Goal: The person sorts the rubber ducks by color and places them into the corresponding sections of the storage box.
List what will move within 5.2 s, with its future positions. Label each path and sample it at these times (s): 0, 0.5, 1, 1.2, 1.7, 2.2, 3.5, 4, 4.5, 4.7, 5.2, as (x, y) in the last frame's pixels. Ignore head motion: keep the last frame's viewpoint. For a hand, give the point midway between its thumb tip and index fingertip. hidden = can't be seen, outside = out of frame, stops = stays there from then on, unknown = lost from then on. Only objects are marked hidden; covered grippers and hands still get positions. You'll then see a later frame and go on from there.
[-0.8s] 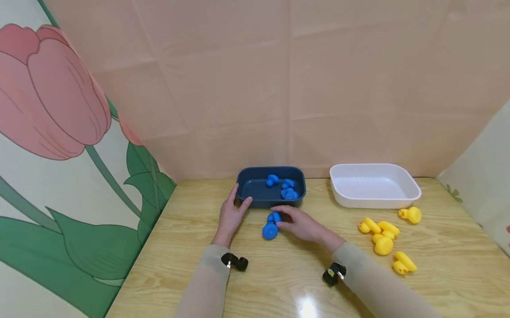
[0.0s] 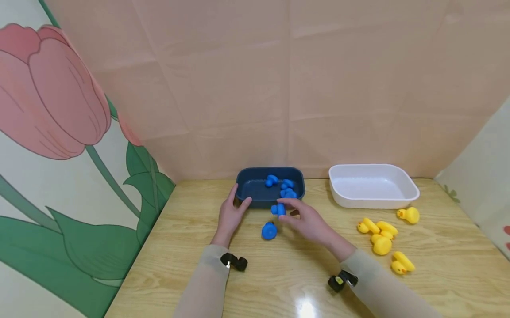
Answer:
blue rubber duck: (279, 209) (280, 193) (280, 189) (279, 190) (267, 196) stops
right hand: (288, 208) (289, 192) (289, 188) (288, 188) (289, 190) (288, 198) (276, 227) stops

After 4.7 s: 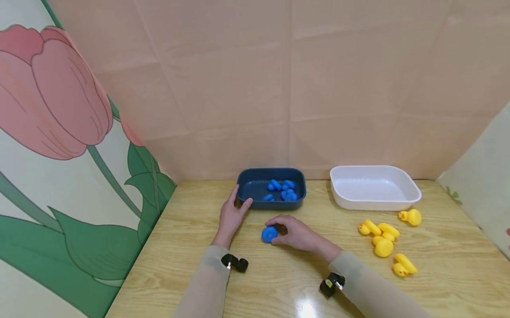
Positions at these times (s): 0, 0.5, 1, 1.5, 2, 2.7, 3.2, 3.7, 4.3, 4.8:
blue rubber duck: (269, 234) (270, 231) (275, 209) (279, 195) (280, 191) (280, 195) stops
right hand: (277, 232) (278, 230) (284, 210) (291, 194) (291, 191) (290, 191) (292, 189) (300, 188) (323, 189) (353, 195)

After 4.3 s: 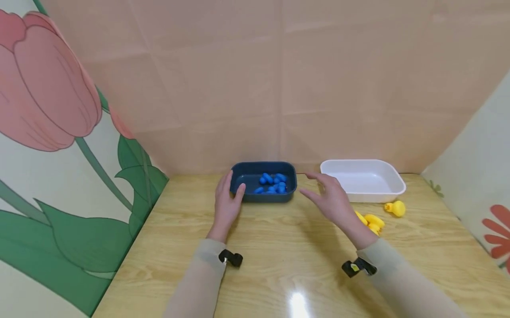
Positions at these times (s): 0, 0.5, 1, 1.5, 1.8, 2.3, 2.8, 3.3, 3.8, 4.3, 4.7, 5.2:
white plastic tray: (363, 180) (363, 180) (363, 180) (363, 180) (363, 180) (363, 180) (360, 179) (349, 181) (340, 183) stops
yellow rubber duck: (396, 208) (396, 208) (396, 208) (396, 208) (396, 208) (396, 208) (396, 208) (396, 208) (394, 207) (393, 206) (391, 194) (366, 177)
left hand: (247, 177) (284, 176) (317, 179) (329, 181) (335, 179) (342, 182) (339, 186) (330, 188) (322, 190) stops
right hand: (313, 182) (341, 188) (369, 201) (391, 212) (402, 216) (418, 211) (412, 206) (406, 205) (404, 206) (402, 206) (399, 193) (373, 177)

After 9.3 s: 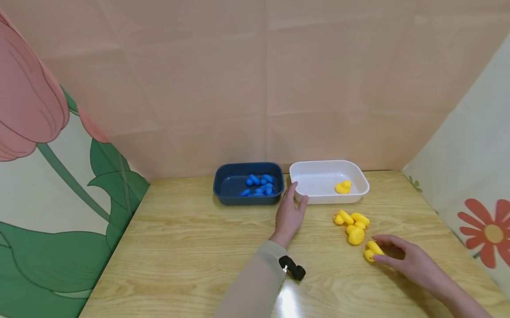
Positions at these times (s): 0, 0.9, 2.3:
yellow rubber duck: (374, 251) (372, 220) (334, 191)
right hand: (381, 246) (381, 217) (349, 173)

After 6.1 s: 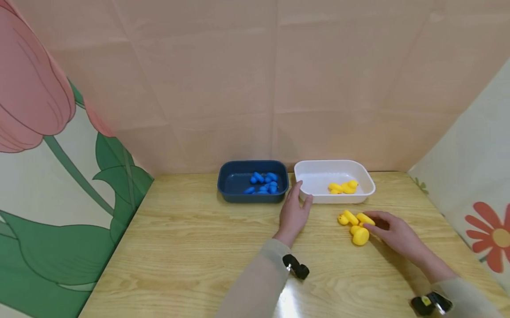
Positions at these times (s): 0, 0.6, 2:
yellow rubber duck: (365, 220) (369, 207) (351, 177)
right hand: (372, 219) (377, 204) (359, 174)

